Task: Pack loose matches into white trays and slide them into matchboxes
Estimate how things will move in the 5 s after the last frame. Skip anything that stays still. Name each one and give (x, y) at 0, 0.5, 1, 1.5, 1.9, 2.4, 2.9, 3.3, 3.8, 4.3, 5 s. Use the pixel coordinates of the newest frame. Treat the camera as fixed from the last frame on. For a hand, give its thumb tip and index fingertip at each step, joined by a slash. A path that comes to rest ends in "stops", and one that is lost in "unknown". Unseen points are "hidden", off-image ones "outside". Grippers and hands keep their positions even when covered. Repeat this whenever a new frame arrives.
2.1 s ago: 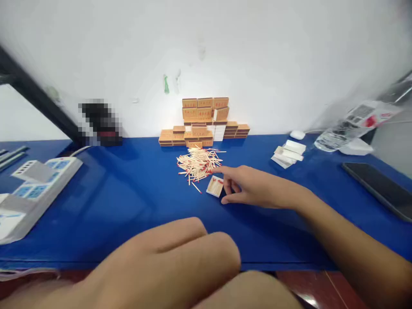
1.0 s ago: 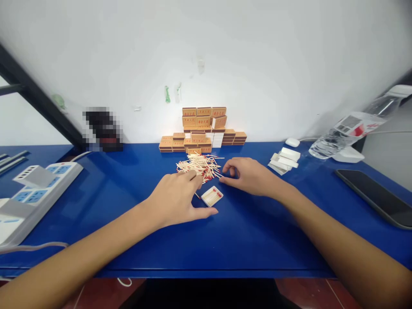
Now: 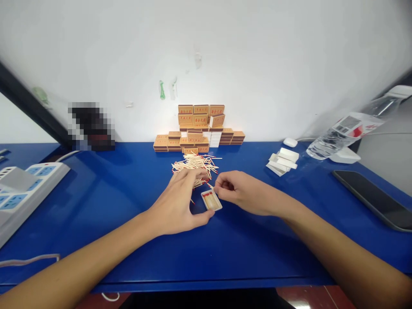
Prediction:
white matchbox tray: (211, 201) (208, 199) (206, 201) (208, 202) (204, 214) (197, 221) (200, 209) (211, 221) (202, 200) stops
red-tipped match: (210, 186) (209, 196) (205, 198) hidden hidden hidden hidden hidden hidden hidden hidden
red-tipped match: hidden hidden hidden hidden hidden hidden hidden (192, 185) (205, 177) (202, 196) hidden
left hand: (211, 212)/(210, 176) (220, 223)/(211, 168) (212, 213)/(213, 172) (210, 214)/(212, 176) (203, 228)/(209, 194) (194, 240)/(187, 222) (199, 223)/(188, 203) (209, 240)/(192, 220) (208, 214)/(187, 203) (211, 216)/(191, 205) (203, 209)/(193, 195)
right hand: (216, 191)/(221, 197) (212, 199)/(218, 203) (208, 204)/(217, 204) (213, 201)/(217, 203) (210, 188)/(215, 194) (203, 195)/(202, 198) (204, 198)/(207, 203) (195, 184)/(198, 185) (206, 180)/(210, 186) (204, 194)/(210, 200) (216, 191)/(201, 190)

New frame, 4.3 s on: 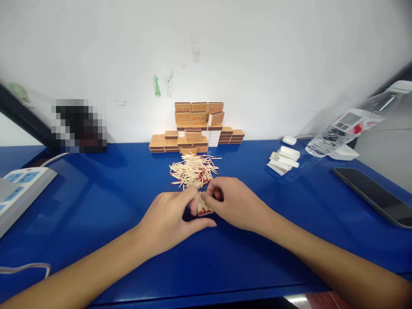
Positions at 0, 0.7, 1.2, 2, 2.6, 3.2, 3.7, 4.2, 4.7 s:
white matchbox tray: (204, 205) (203, 203) (205, 203) (200, 213) (211, 220) (208, 215) (208, 213) (206, 209) (204, 205)
small bunch of matches: hidden hidden hidden hidden hidden (190, 158) (190, 157) (192, 158) (201, 161)
left hand: (213, 222)/(192, 211) (205, 214)/(194, 200) (201, 215)/(206, 191) (208, 226)/(204, 198) (206, 230)/(212, 213) (205, 223)/(207, 207) (205, 223)/(207, 205) (203, 219)/(206, 198) (201, 212)/(203, 186)
right hand: (205, 197)/(212, 204) (218, 195)/(202, 194) (218, 208)/(206, 197) (220, 217)/(226, 215) (209, 165)/(207, 166) (201, 161)/(196, 160) (202, 160)/(198, 162) (201, 161)/(202, 165) (211, 162)/(211, 163)

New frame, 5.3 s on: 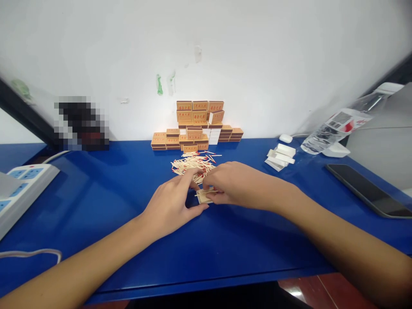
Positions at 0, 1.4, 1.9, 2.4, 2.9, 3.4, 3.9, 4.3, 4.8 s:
small bunch of matches: (203, 193) (211, 188) (213, 190) (209, 194) stops
left hand: (203, 205)/(203, 173) (191, 191)/(192, 196) (203, 197)/(200, 196) (205, 203)/(205, 189) (205, 203)/(208, 180) stops
right hand: (211, 197)/(218, 199) (229, 182)/(227, 185) (230, 180)/(227, 182) (218, 191)/(213, 193) (220, 196)/(219, 199) (220, 196)/(219, 199) (220, 197)/(219, 200) (217, 195)/(214, 198) (215, 192)/(215, 194)

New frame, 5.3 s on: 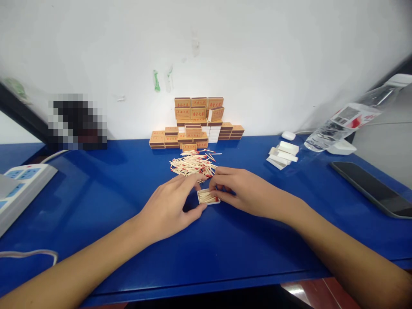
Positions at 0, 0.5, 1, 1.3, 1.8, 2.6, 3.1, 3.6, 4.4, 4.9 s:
white matchbox tray: (209, 197) (209, 198) (210, 199) (210, 198) (210, 202) (216, 203) (217, 204) (218, 205) (213, 203) (215, 205)
red-tipped match: hidden (215, 167) (212, 166) (221, 167) (222, 168) (218, 203) hidden hidden hidden hidden
left hand: (202, 204)/(207, 179) (204, 207)/(207, 180) (206, 207)/(201, 195) (206, 206)/(201, 195) (216, 225)/(199, 203) (214, 229)/(217, 223) (214, 218)/(214, 216) (210, 214)/(203, 206) (212, 216)/(206, 196) (218, 227)/(199, 207)
right hand: (216, 192)/(214, 196) (225, 168)/(223, 171) (217, 169)/(218, 170) (231, 169)/(231, 171) (229, 172)/(231, 175) (221, 199)/(230, 205) (218, 185)/(235, 198) (226, 191)/(218, 196) (229, 171)/(227, 170) (229, 170)/(229, 171)

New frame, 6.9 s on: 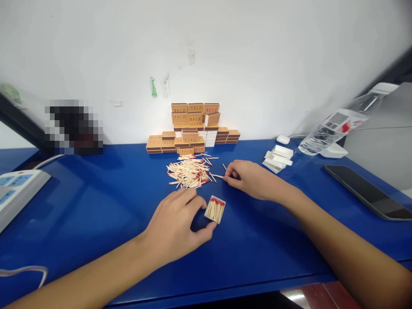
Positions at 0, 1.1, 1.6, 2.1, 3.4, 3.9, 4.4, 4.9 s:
red-tipped match: (218, 176) (209, 200) hidden hidden hidden hidden hidden hidden
red-tipped match: hidden hidden (215, 177) (219, 174) (215, 205) hidden hidden hidden
red-tipped match: (225, 167) (225, 167) (225, 167) (225, 167) (225, 167) (225, 167) (220, 171) (209, 197)
left hand: (213, 222)/(204, 212) (202, 209)/(202, 200) (203, 211)/(201, 200) (216, 232)/(202, 216) (209, 218)/(199, 216) (215, 226)/(202, 209) (206, 213)/(200, 201) (205, 213)/(201, 203)
right hand: (227, 178)/(229, 182) (215, 196)/(217, 198) (222, 176)/(223, 180) (224, 177)/(225, 180) (219, 202)/(224, 206) (220, 198)/(234, 211) (225, 173)/(227, 175) (216, 194)/(219, 197)

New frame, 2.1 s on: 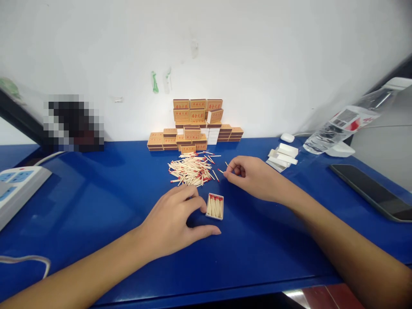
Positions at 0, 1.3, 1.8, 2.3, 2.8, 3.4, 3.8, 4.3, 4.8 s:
red-tipped match: (221, 172) (218, 204) hidden hidden hidden hidden hidden hidden hidden
red-tipped match: (227, 164) (227, 164) (227, 164) (223, 169) (213, 195) hidden hidden hidden hidden
red-tipped match: (216, 175) (216, 175) (216, 175) (216, 175) (216, 175) (216, 175) (214, 173) (212, 187) (210, 205)
left hand: (218, 231)/(204, 214) (212, 217)/(201, 215) (218, 225)/(204, 207) (209, 212)/(203, 199) (207, 212)/(204, 201) (209, 214)/(203, 204) (213, 222)/(200, 207) (208, 213)/(202, 202) (207, 212)/(202, 204)
right hand: (227, 175)/(228, 178) (221, 200)/(227, 204) (223, 197)/(238, 210) (228, 171)/(230, 174) (219, 193)/(222, 196) (221, 188)/(223, 192) (218, 176)/(221, 178) (221, 188)/(222, 191) (215, 208)/(221, 210)

